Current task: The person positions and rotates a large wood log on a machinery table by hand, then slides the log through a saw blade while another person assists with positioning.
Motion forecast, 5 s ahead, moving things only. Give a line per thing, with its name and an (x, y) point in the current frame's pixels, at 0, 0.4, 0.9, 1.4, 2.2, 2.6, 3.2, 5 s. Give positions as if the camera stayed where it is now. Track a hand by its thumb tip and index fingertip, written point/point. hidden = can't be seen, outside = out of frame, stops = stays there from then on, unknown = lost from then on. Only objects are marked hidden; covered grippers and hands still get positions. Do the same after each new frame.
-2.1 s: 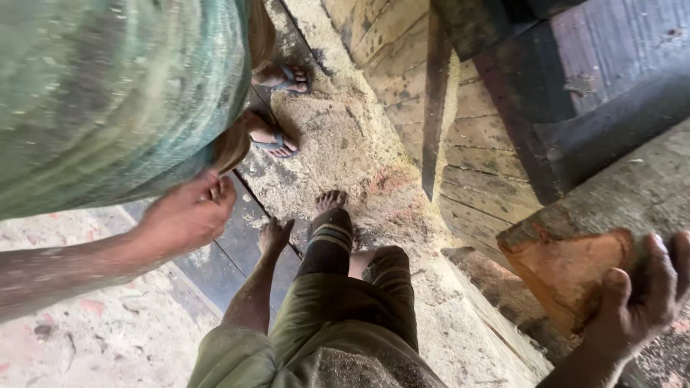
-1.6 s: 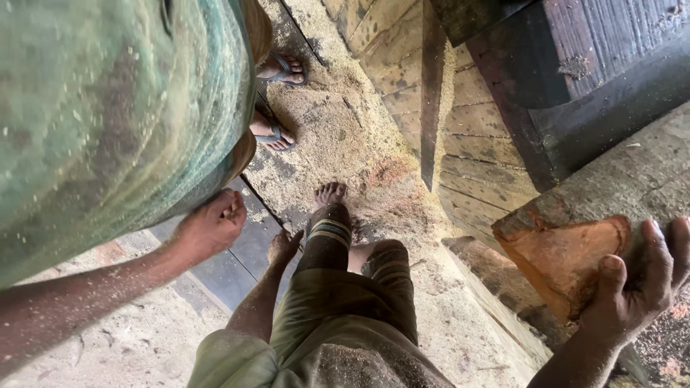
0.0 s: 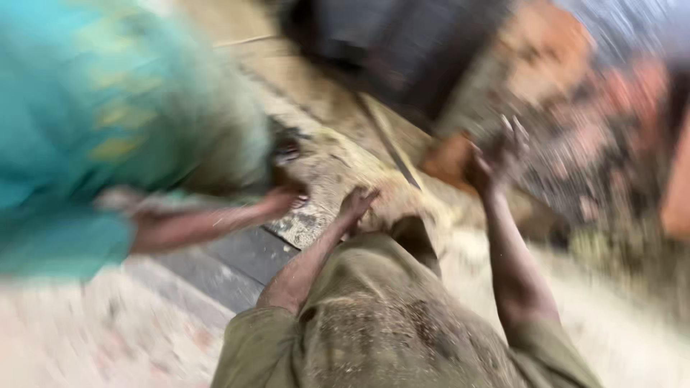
bark-covered wood log: (509, 92) (482, 151) (474, 143) (480, 125) (487, 96) (498, 92) (524, 91) hidden
left hand: (378, 186)/(366, 181) (423, 176)/(411, 177) (403, 173)/(390, 176) (409, 180)/(394, 132) (431, 125)/(439, 85) (437, 109)/(444, 77) (433, 82)/(429, 37) (353, 207)/(341, 202)
right hand: (470, 141)/(502, 120) (448, 179)/(497, 169) (429, 179)/(477, 170) (449, 159)/(489, 149) (480, 108)/(515, 102) (494, 120)/(528, 115) (449, 107)/(473, 81) unknown

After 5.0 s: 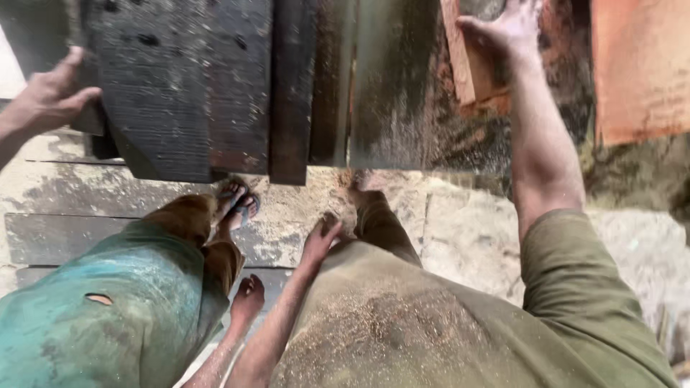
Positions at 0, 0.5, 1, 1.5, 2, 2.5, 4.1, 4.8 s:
bark-covered wood log: hidden (375, 117) (340, 134) (343, 119) (320, 75) (326, 72) (448, 64) (318, 100)
left hand: (336, 221)/(325, 219) (323, 185)/(354, 183) (292, 189)/(313, 177) (313, 181)/(302, 155) (298, 84)/(287, 58) (290, 115)/(274, 83) (303, 111)/(284, 82) (314, 189)/(292, 172)

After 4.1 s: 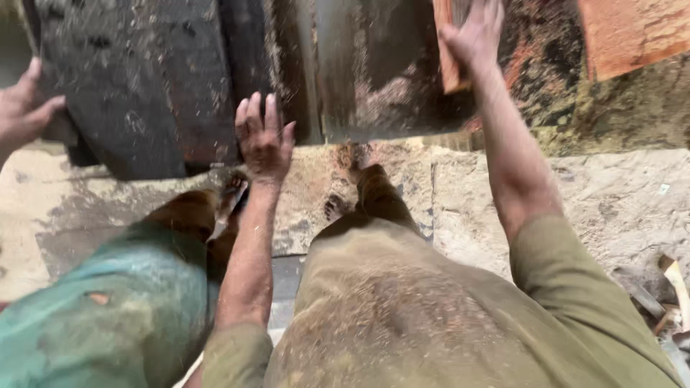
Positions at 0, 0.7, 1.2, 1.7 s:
bark-covered wood log: (455, 43) (313, 107) (309, 114) (298, 85)
left hand: (298, 121)/(273, 95) (321, 199)/(295, 186) (308, 179)/(281, 145) (283, 110)/(271, 80)
right hand: (445, 41)/outside (303, 170)/(320, 122) (327, 173)/(330, 122) (313, 107)/(317, 71)

